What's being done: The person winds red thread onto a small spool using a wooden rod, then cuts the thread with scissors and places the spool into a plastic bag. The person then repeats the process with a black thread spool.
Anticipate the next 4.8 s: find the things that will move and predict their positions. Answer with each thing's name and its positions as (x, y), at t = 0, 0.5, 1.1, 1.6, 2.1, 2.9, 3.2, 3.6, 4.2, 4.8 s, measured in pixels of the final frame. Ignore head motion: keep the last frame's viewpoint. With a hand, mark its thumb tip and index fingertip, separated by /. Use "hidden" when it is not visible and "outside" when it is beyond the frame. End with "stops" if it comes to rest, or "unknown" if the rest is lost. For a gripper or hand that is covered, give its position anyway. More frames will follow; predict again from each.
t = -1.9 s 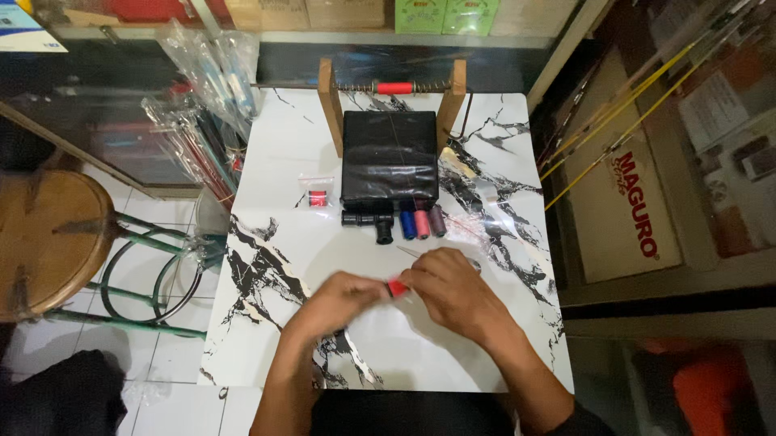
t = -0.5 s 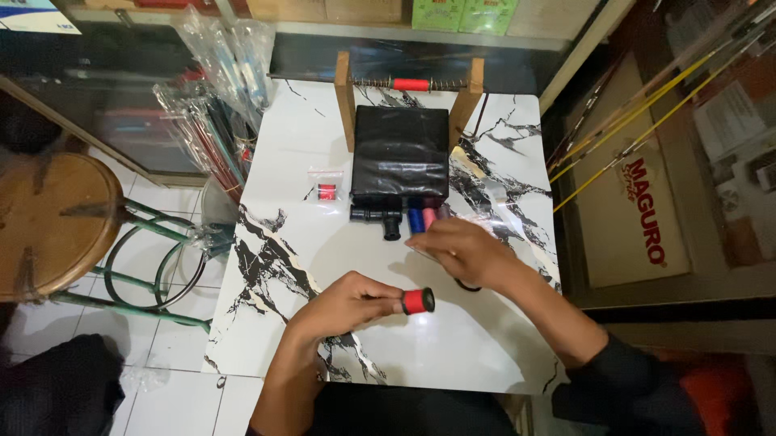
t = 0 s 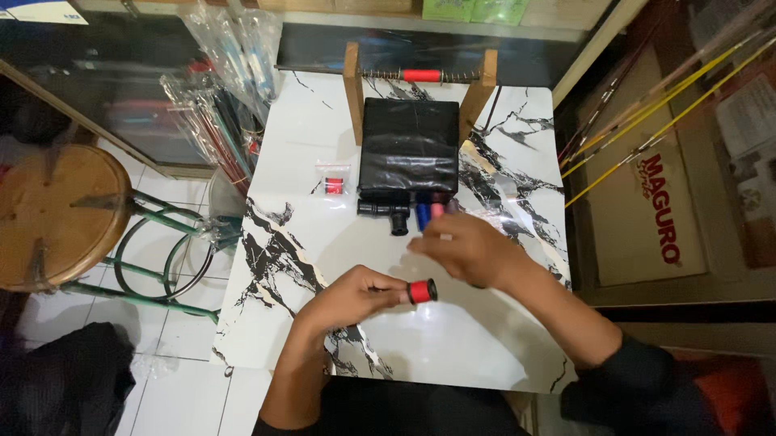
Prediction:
small black spool with red thread: (421, 292) (413, 288) (420, 299) (391, 254) (384, 245) (410, 281) (385, 246) (406, 292) (404, 279) (398, 267)
left hand: (403, 297)/(414, 289) (395, 293)/(406, 288) (404, 300)/(415, 296) (376, 269)/(387, 261) (373, 257)/(380, 246) (394, 288)/(403, 280) (373, 261)/(378, 248) (387, 299)/(399, 291) (382, 293)/(398, 283) (381, 281)/(392, 269)
right hand: (431, 250)/(417, 250) (425, 266)/(408, 266) (425, 260)/(410, 262) (411, 281)/(403, 284) (412, 294)/(408, 293) (427, 244)/(408, 247) (411, 279)/(401, 280) (418, 254)/(402, 256) (416, 267)/(416, 270) (430, 269)/(410, 266)

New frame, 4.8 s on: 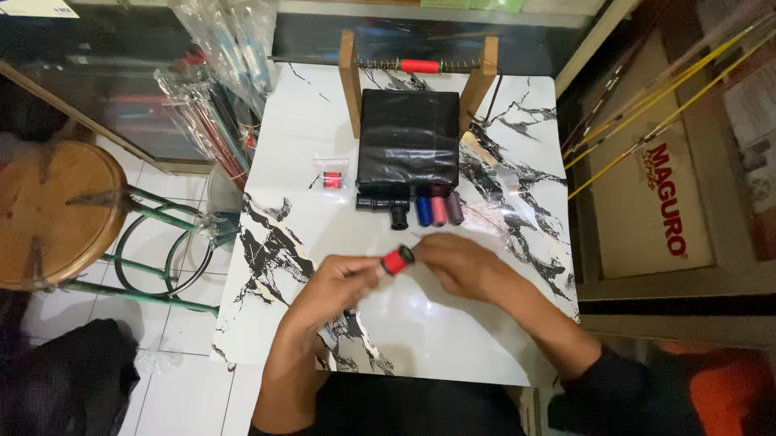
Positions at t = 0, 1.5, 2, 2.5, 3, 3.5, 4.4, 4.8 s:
small black spool with red thread: (396, 260) (403, 284) (393, 253) (389, 240) (400, 249) (403, 256) (397, 253) (396, 249)
left hand: (379, 275)/(390, 263) (386, 289)/(399, 280) (379, 268)/(385, 259) (377, 254)/(382, 244) (385, 260)/(393, 251) (386, 272)/(396, 260) (382, 266)/(390, 258) (376, 261)/(386, 251)
right hand: (429, 262)/(409, 259) (425, 253)/(408, 254) (418, 270)/(413, 271) (419, 280)/(411, 281) (423, 273)/(410, 272) (422, 263)/(412, 263) (420, 267)/(408, 264) (427, 274)/(410, 272)

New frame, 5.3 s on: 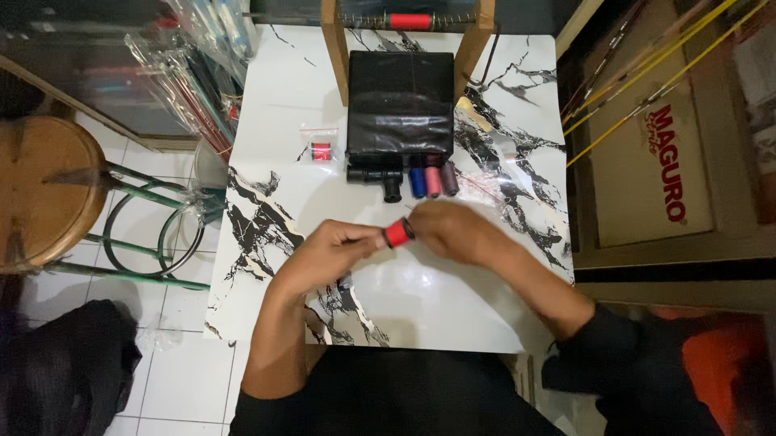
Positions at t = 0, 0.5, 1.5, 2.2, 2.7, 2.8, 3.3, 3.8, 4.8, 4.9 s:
small black spool with red thread: (398, 233) (406, 255) (384, 240) (386, 255) (370, 229) (385, 251) (378, 224) (380, 216) (401, 263) (384, 230)
left hand: (378, 244)/(389, 234) (387, 262)/(398, 254) (366, 250)/(377, 242) (366, 263)/(378, 253) (356, 241)/(364, 233) (363, 259)/(375, 251) (368, 241)/(374, 234) (361, 237)/(371, 222) (378, 270)/(393, 263) (362, 246)/(375, 232)
right hand: (423, 234)/(409, 233) (415, 213)/(396, 211) (417, 249)/(398, 250) (404, 232)/(389, 232) (395, 270)/(389, 271) (398, 254)/(387, 260) (406, 260)/(402, 260) (410, 255)/(401, 255) (415, 225)/(408, 226) (412, 246)/(402, 245)

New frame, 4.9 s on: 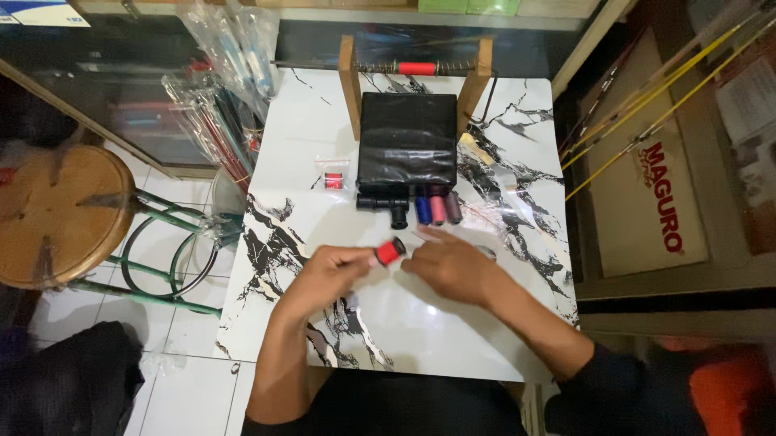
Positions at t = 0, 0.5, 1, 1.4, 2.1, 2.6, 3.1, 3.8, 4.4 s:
small black spool with red thread: (389, 252) (406, 281) (414, 285) (395, 260) (417, 298) (408, 292) (396, 271) (407, 285) (406, 270)
left hand: (368, 267)/(381, 254) (386, 287)/(399, 279) (393, 290)/(405, 283) (378, 270)/(387, 264) (395, 299)/(409, 294) (389, 293)/(402, 290) (377, 278)/(387, 273) (387, 292)/(398, 283) (384, 282)/(400, 274)
right hand: (416, 268)/(406, 267) (420, 248)/(410, 249) (424, 242)/(414, 244) (415, 263)/(413, 266) (427, 246)/(413, 244) (422, 261)/(410, 258) (421, 271)/(413, 272) (419, 254)/(404, 256) (427, 256)/(409, 252)

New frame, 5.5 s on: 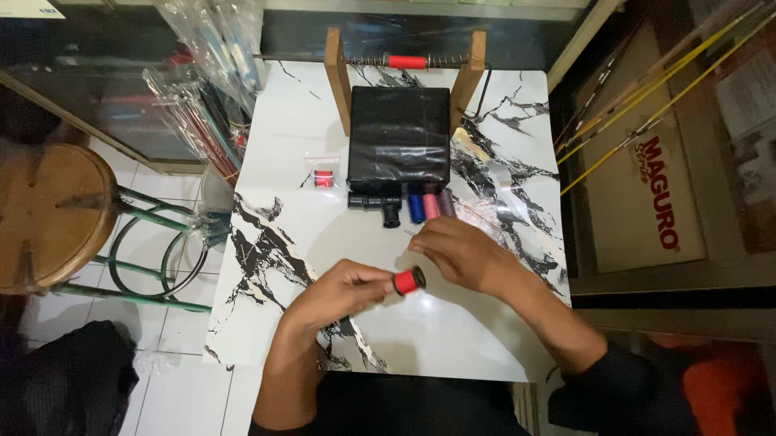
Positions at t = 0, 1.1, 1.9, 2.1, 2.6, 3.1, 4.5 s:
small black spool with red thread: (407, 281) (404, 282) (391, 245) (391, 250) (384, 242) (384, 242) (391, 278)
left hand: (389, 287)/(403, 281) (381, 288)/(394, 281) (374, 259)/(384, 251) (377, 262)/(382, 256) (370, 255)/(378, 242) (366, 258)/(378, 245) (372, 283)/(384, 277)
right hand: (420, 249)/(413, 249) (422, 246)/(407, 244) (419, 263)/(407, 257) (415, 269)/(407, 263) (415, 284)/(405, 278) (409, 268)/(398, 263) (407, 271)/(394, 271)

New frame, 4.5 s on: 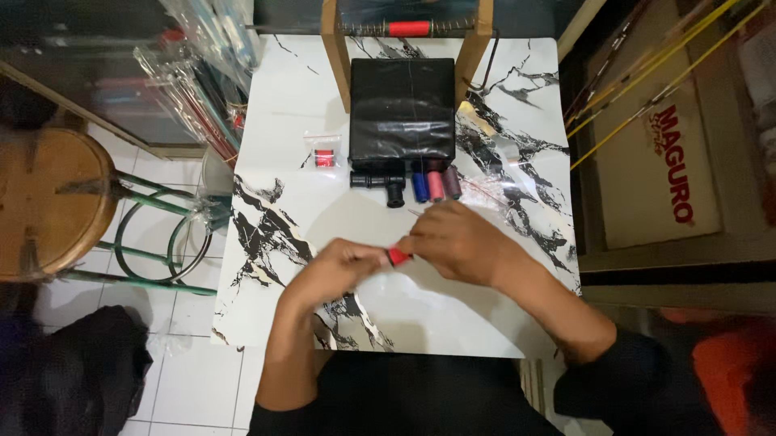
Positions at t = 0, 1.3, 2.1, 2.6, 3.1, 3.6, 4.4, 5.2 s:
small black spool with red thread: (398, 256) (414, 293) (396, 232) (418, 266) (407, 262) (399, 244) (410, 270) (386, 229)
left hand: (379, 260)/(390, 255) (398, 289)/(409, 285) (379, 249)/(388, 239) (398, 273)/(410, 262) (391, 268)/(400, 261) (381, 255)/(390, 247) (390, 273)/(403, 268) (365, 246)/(375, 232)
right hand: (414, 247)/(401, 248) (420, 247)/(408, 246) (420, 243)/(410, 238) (425, 241)/(415, 241) (426, 242)/(412, 241) (423, 256)/(414, 255) (418, 235)/(409, 234) (414, 252)/(404, 252)

